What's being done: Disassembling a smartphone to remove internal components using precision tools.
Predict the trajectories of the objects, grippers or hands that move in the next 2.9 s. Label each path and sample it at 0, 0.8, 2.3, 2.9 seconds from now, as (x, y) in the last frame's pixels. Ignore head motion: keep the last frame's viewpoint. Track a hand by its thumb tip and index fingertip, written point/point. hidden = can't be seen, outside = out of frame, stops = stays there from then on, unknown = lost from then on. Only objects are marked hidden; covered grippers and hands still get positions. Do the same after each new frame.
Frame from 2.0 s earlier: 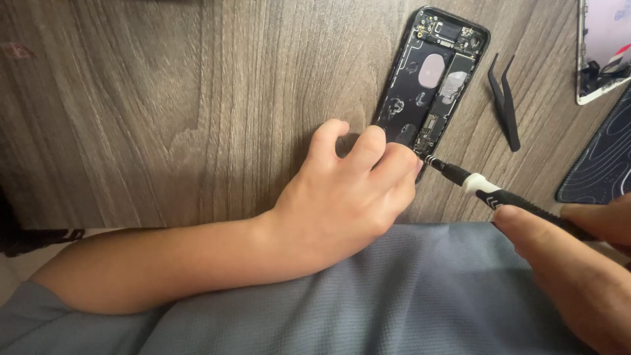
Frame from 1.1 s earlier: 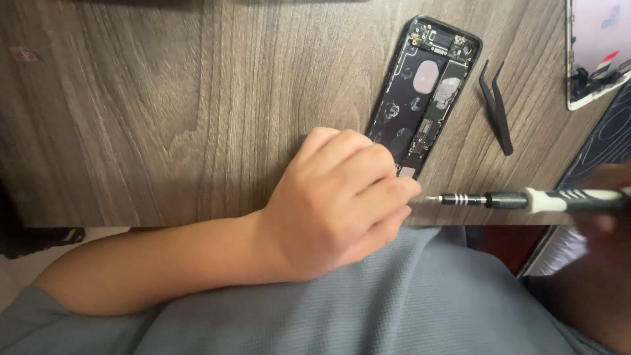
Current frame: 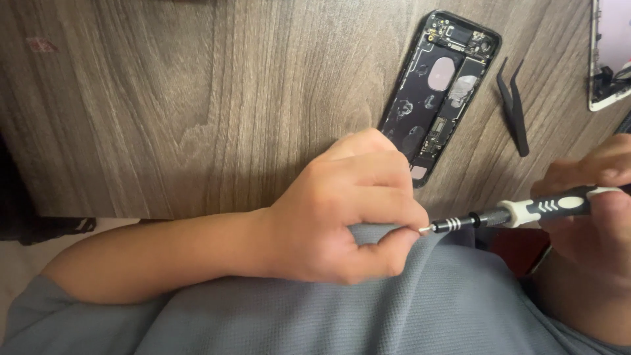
black and white precision screwdriver: (534, 210) (517, 222) (535, 220) (524, 222)
left hand: (419, 222)/(417, 234) (392, 216)/(378, 238) (406, 212)/(398, 231) (408, 215)/(392, 231)
right hand: (601, 195)/(606, 188) (583, 216)/(568, 208) (609, 227)/(605, 216) (598, 229)/(602, 219)

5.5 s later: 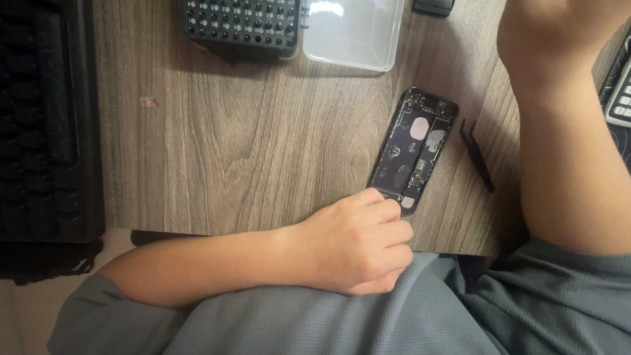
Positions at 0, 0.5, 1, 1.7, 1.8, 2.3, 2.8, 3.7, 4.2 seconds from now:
black and white precision screwdriver: hidden hidden (525, 160) (507, 172) (507, 172) (516, 174) (521, 156) (565, 129) (580, 134)
left hand: (404, 257)/(380, 256) (404, 237)/(380, 243) (382, 184)/(390, 151) (385, 186)/(397, 182) (386, 187)/(397, 183) (388, 189)/(400, 186) (411, 186)/(421, 188) outside/(374, 8) (479, 106)/(489, 92)

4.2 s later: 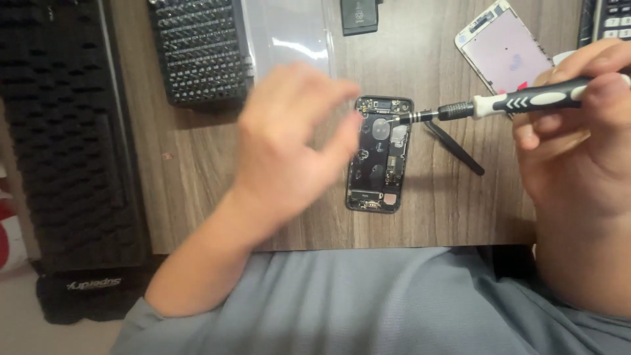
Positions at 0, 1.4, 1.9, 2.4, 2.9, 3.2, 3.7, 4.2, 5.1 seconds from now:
black and white precision screwdriver: (503, 104) (511, 131) (516, 134) (511, 136) (508, 138) (507, 140) (511, 147) (513, 153) (520, 152)
left hand: (355, 108)/(352, 96) (378, 153)/(370, 152) (379, 156)/(370, 154) (377, 160)/(370, 159) (377, 161)/(370, 163) (377, 163)/(370, 161) (377, 174)/(371, 167) (375, 184)/(373, 174) (383, 182)/(366, 170)
right hand: (605, 80)/(591, 76) (611, 117)/(597, 105) (617, 121)/(598, 108) (615, 120)/(594, 111) (617, 124)/(594, 111) (616, 126)/(597, 109) (618, 145)/(602, 114) (615, 149)/(598, 124) (621, 150)/(584, 129)

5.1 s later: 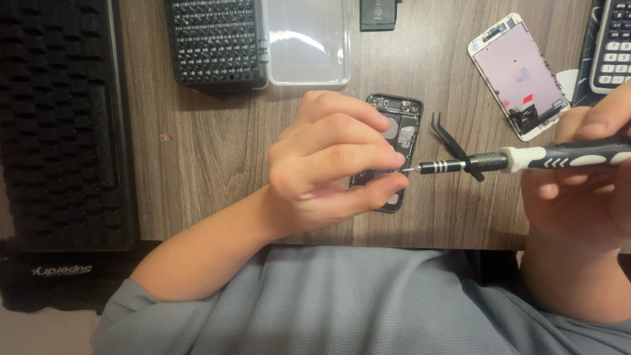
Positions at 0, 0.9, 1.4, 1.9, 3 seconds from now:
black and white precision screwdriver: (532, 158) (532, 159) (540, 157) (528, 176) (484, 171)
left hand: (409, 175)/(394, 161) (399, 176)/(399, 169) (395, 176)/(396, 150) (376, 177)/(388, 139) (392, 174)/(392, 137)
right hand: outside/(596, 139) (628, 163)/(593, 140) outside/(610, 151) (593, 168)/(599, 184) (556, 178)/(556, 169)

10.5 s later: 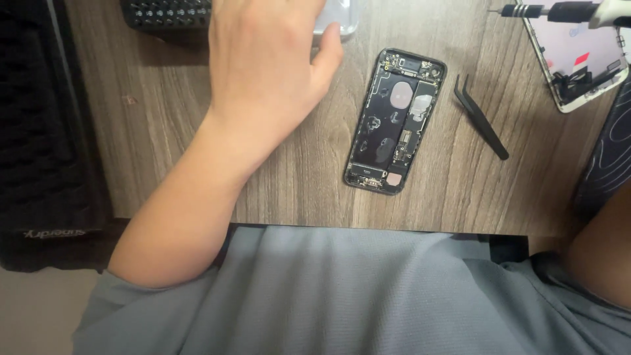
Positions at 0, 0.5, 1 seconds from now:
left hand: (331, 27)/(313, 14) (331, 36)/(315, 22) (329, 48)/(310, 41)

